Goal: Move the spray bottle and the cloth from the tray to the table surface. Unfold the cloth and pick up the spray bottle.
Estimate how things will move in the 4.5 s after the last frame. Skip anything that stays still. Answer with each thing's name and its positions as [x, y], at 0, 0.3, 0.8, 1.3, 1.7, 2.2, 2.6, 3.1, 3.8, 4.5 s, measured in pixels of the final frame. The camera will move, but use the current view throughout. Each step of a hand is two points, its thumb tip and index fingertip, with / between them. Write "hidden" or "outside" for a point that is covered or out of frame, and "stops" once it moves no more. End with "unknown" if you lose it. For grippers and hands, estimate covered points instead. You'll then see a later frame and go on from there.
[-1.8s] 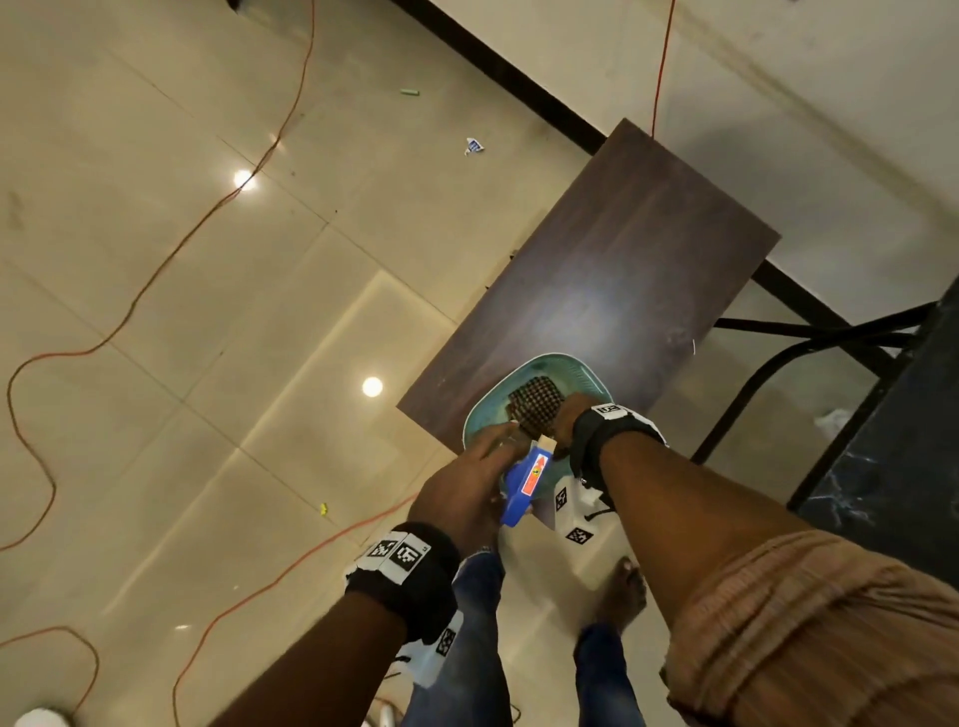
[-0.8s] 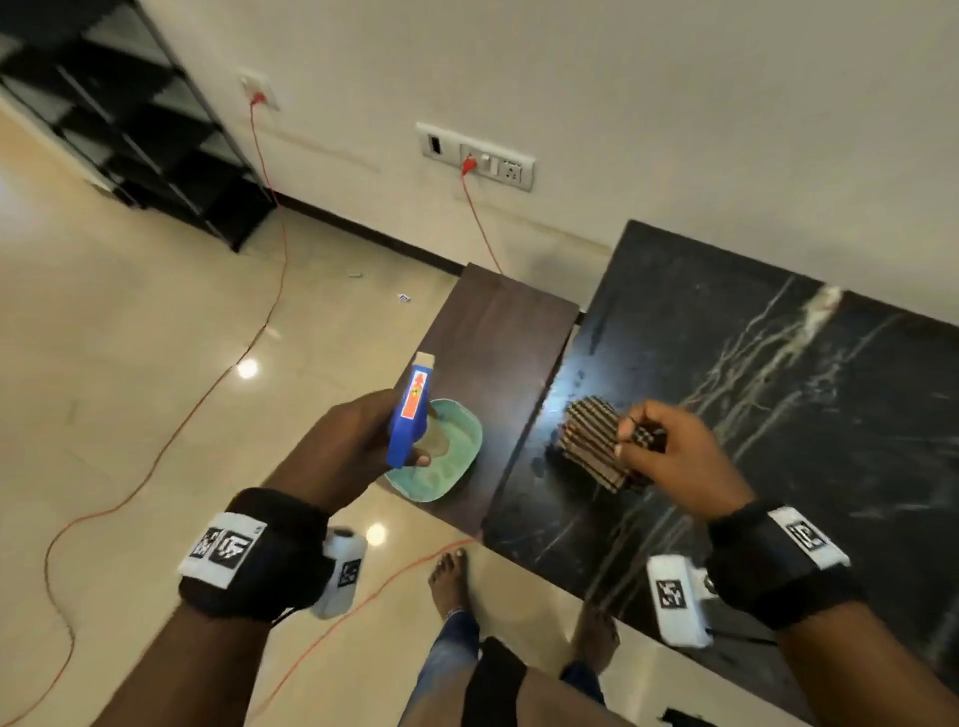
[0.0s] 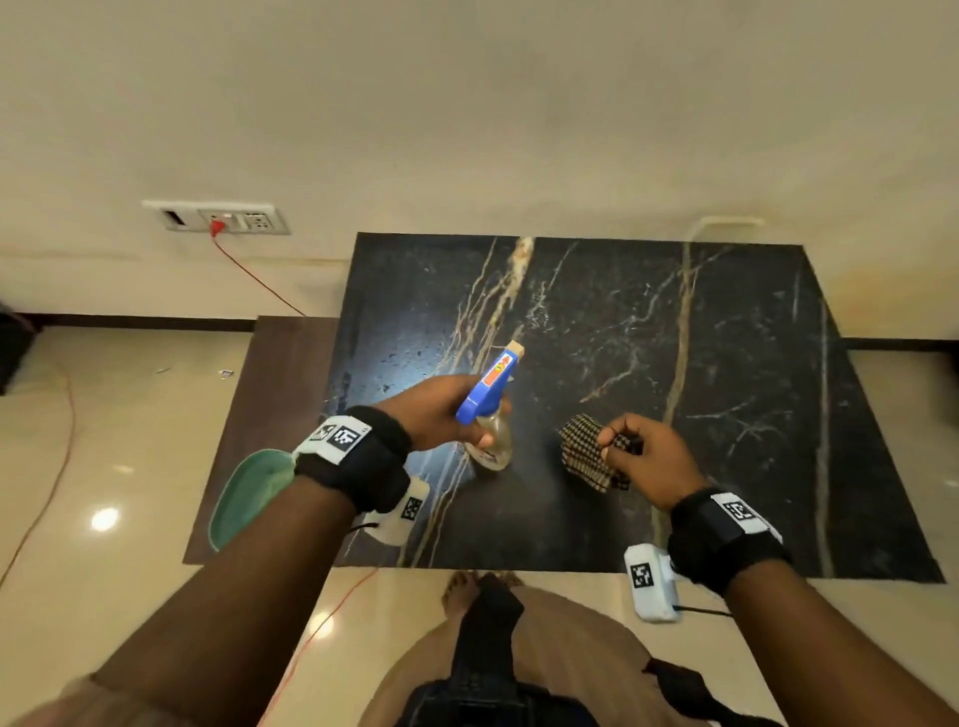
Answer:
brown checkered cloth: [590, 451] [587, 450] [606, 450] [621, 457] [629, 456] [664, 432] [664, 414] [704, 403] [700, 418] [664, 432]
left hand: [488, 439]/[500, 406] [508, 437]/[504, 392] [490, 479]/[461, 443] [583, 496]/[577, 472] [603, 461]/[595, 441] [612, 476]/[601, 443] [609, 479]/[598, 449] [668, 446]/[642, 399] [678, 420]/[679, 407] [635, 495]/[622, 487]
right hand: [609, 456]/[604, 447] [602, 456]/[596, 445] [641, 456]/[631, 443] [671, 471]/[648, 463] [646, 447]/[647, 443] [686, 442]/[681, 439] [638, 453]/[642, 440] [733, 387]/[720, 386] [720, 403]/[709, 404] [707, 412]/[712, 424]

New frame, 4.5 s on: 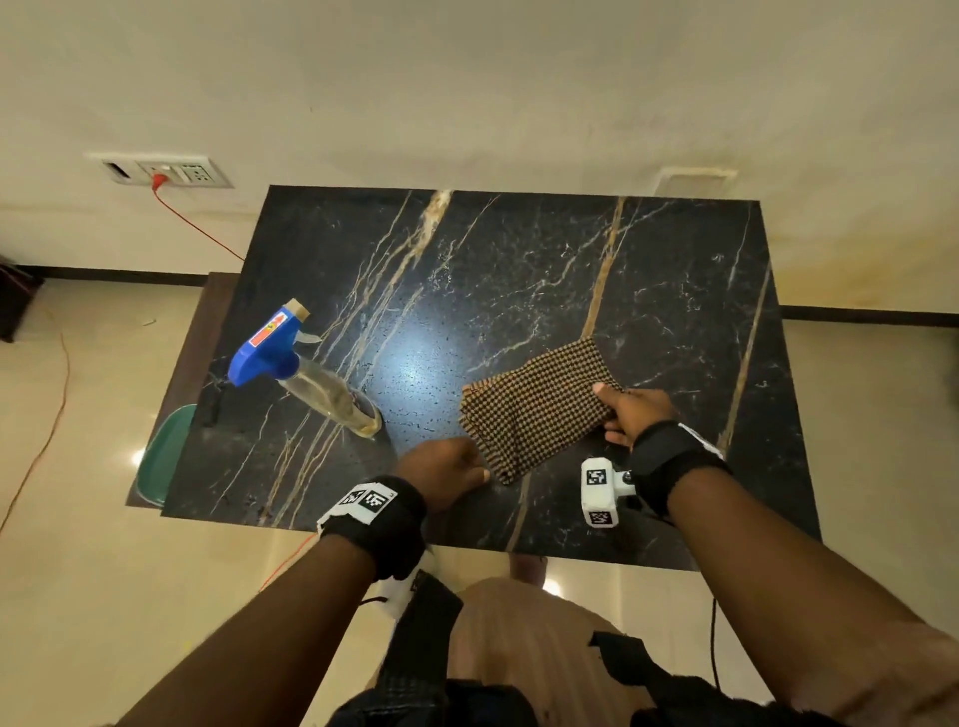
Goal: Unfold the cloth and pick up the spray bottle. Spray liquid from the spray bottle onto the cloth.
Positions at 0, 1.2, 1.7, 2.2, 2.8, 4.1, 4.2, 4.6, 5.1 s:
clear spray bottle with blue trigger head: [307, 379] [307, 379] [307, 379] [307, 379] [322, 369] [180, 428] [182, 428] [173, 396] [217, 370]
brown checkered cloth: [536, 406] [508, 369] [477, 382] [365, 475] [131, 487] [120, 386] [116, 382] [110, 372] [139, 352]
left hand: [486, 470]/[481, 461] [498, 334]/[495, 324] [353, 305]/[498, 293] [338, 483]/[365, 444] [64, 493]/[151, 441] outside/[151, 337] outside/[153, 334] outside/[155, 321] outside/[158, 308]
right hand: [593, 386]/[606, 399] [530, 329]/[508, 318] [440, 324]/[416, 328] [407, 342]/[395, 332] [299, 370]/[303, 319] [46, 443]/[124, 398] [46, 445]/[128, 401] [32, 398]/[127, 357] [84, 354]/[182, 326]

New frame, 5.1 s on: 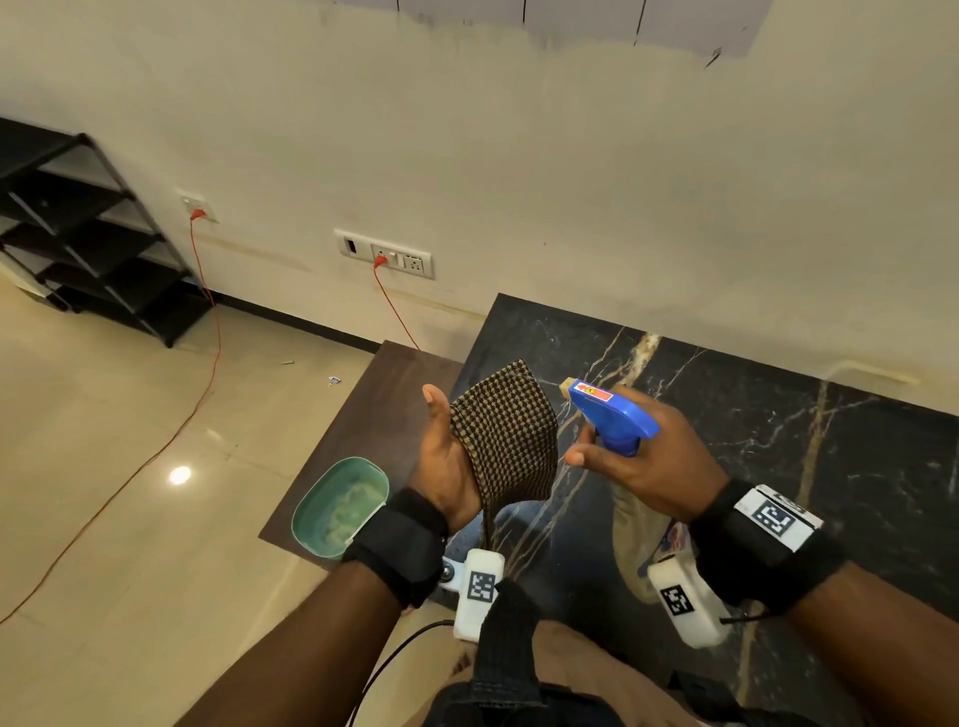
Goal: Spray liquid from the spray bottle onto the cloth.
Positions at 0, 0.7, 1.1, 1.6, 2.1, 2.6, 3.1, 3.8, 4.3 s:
clear spray bottle with blue trigger head: [631, 480] [638, 490] [631, 516] [643, 518] [663, 519] [640, 547] [649, 517] [597, 532] [628, 520]
brown checkered cloth: [506, 433] [516, 429] [506, 422] [511, 434] [514, 436] [508, 425] [506, 424] [486, 400] [498, 406]
left hand: [435, 387]/[504, 396] [446, 383]/[520, 389] [435, 384]/[518, 383] [439, 389]/[514, 390] [433, 395]/[512, 394] [428, 384]/[508, 381] [423, 382]/[504, 381] [408, 361]/[493, 352] [416, 362]/[499, 356]
right hand: [576, 446]/[587, 430] [576, 462]/[588, 446] [556, 497]/[572, 472] [578, 485]/[589, 460] [603, 479]/[612, 463] [572, 521]/[587, 496] [595, 477]/[603, 459] [535, 507]/[551, 477] [577, 488]/[590, 465]

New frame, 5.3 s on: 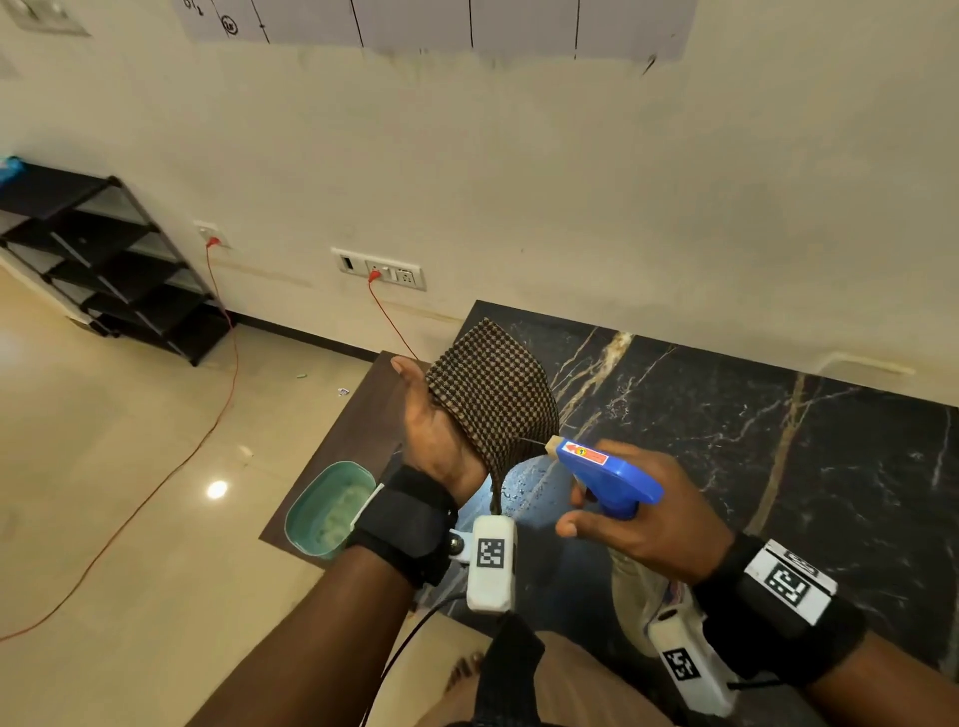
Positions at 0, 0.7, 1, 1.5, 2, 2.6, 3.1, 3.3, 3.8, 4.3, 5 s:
clear spray bottle with blue trigger head: [628, 532] [752, 552] [765, 609] [805, 570] [818, 580] [806, 542] [813, 563] [805, 535] [752, 490] [710, 471] [710, 471]
brown checkered cloth: [494, 394] [555, 427] [569, 415] [584, 417] [591, 417] [592, 416] [585, 415] [570, 423] [534, 445] [522, 431] [492, 453]
left hand: [404, 361]/[491, 347] [454, 391]/[534, 371] [474, 381]/[548, 362] [488, 382]/[562, 364] [505, 374]/[570, 359] [500, 376]/[579, 363] [493, 376]/[573, 364] [480, 387]/[558, 374] [450, 405]/[528, 399] [446, 381]/[528, 390] [434, 375]/[522, 402]
right hand: [562, 512]/[574, 486] [674, 513]/[674, 490] [662, 575]/[661, 535] [707, 526]/[709, 509] [721, 532]/[715, 511] [709, 498]/[710, 477] [726, 528]/[707, 480] [733, 486]/[750, 436] [716, 456]/[736, 434] [744, 580]/[745, 576] [480, 397]/[481, 399]

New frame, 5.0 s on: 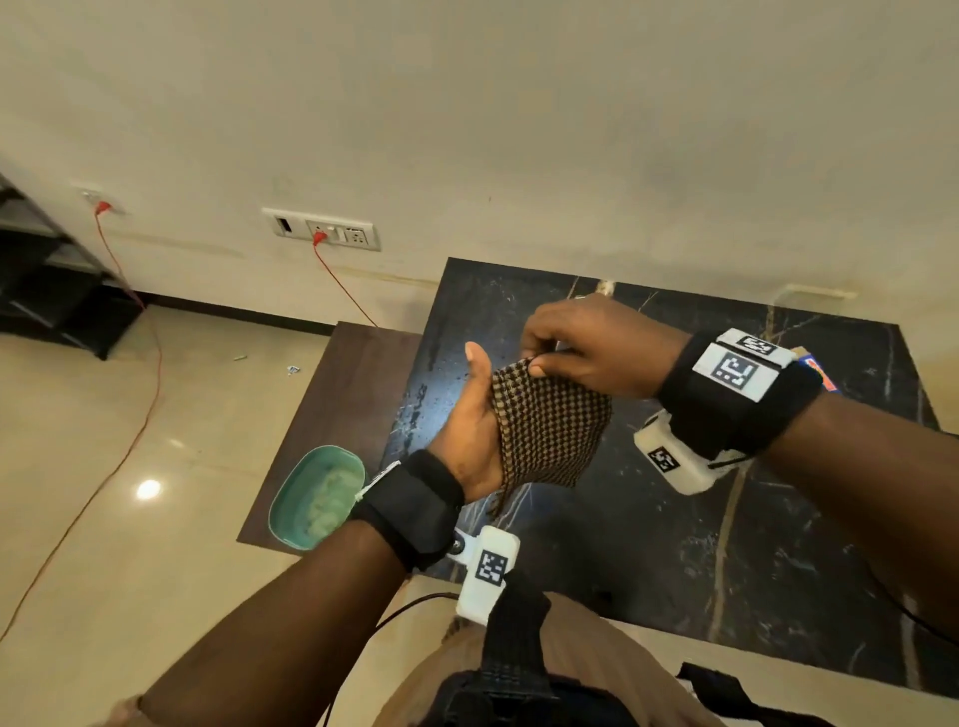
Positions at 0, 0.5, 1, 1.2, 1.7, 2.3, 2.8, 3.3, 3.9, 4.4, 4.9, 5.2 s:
clear spray bottle with blue trigger head: [809, 375] [809, 375] [809, 375] [809, 375] [843, 436] [868, 489] [879, 497] [902, 498] [946, 526] outside outside outside
brown checkered cloth: [547, 426] [551, 373] [580, 402] [592, 396] [593, 395] [574, 370] [550, 373] [560, 372] [562, 372] [583, 365] [611, 374] [629, 378]
left hand: [472, 348]/[563, 366] [515, 360]/[566, 377] [522, 360]/[590, 370] [533, 356]/[601, 363] [518, 364]/[590, 357] [520, 346]/[588, 334] [491, 347]/[567, 336] [504, 346]/[566, 330] [494, 345]/[560, 333] [519, 339]/[585, 324] [544, 349]/[609, 330] [563, 358]/[622, 336]
right hand: [530, 367]/[529, 368] [537, 251]/[533, 252] [914, 409]/[957, 379] [778, 463]/[832, 411] [755, 390]/[745, 389] [668, 445]/[663, 432] [673, 438]/[687, 435] [699, 417]/[708, 418] [735, 436]/[739, 439] [758, 446]/[768, 454] [800, 483]/[791, 479] [807, 499]/[807, 490]

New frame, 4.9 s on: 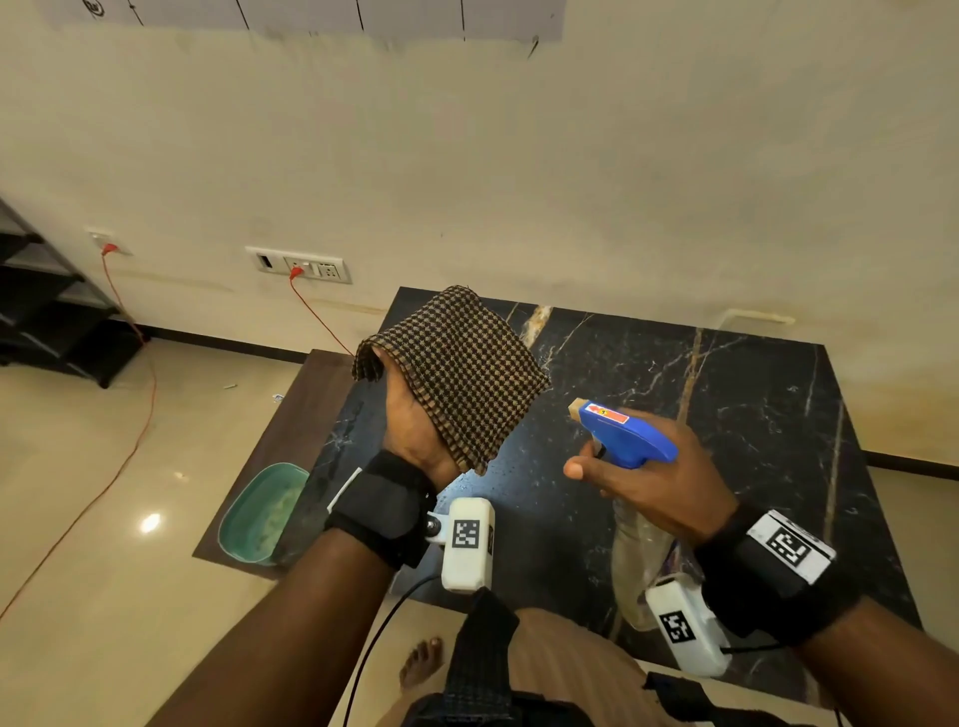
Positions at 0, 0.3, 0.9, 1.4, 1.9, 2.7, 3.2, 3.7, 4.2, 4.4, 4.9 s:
clear spray bottle with blue trigger head: [635, 499] [651, 505] [653, 523] [663, 482] [659, 471] [645, 481] [689, 478] [752, 514] [814, 482] [832, 464] [830, 467]
brown checkered cloth: [460, 373] [476, 377] [483, 377] [496, 386] [499, 391] [506, 392] [529, 396] [579, 393] [610, 414] [597, 423] [587, 429]
left hand: [387, 349]/[466, 337] [403, 356]/[478, 341] [415, 359]/[488, 340] [431, 366]/[504, 344] [434, 367]/[505, 356] [451, 362]/[516, 360] [470, 364]/[537, 357] [520, 357]/[583, 361] [558, 372]/[618, 385] [550, 378]/[602, 391] [546, 379]/[595, 400]
right hand: [575, 458]/[599, 463] [584, 473]/[613, 473] [581, 498]/[603, 486] [605, 443]/[635, 452] [599, 429]/[626, 438] [572, 455]/[602, 447] [635, 435]/[670, 451] [706, 461]/[725, 473] [794, 438]/[807, 427] [823, 420]/[837, 414] [830, 465]/[894, 445]

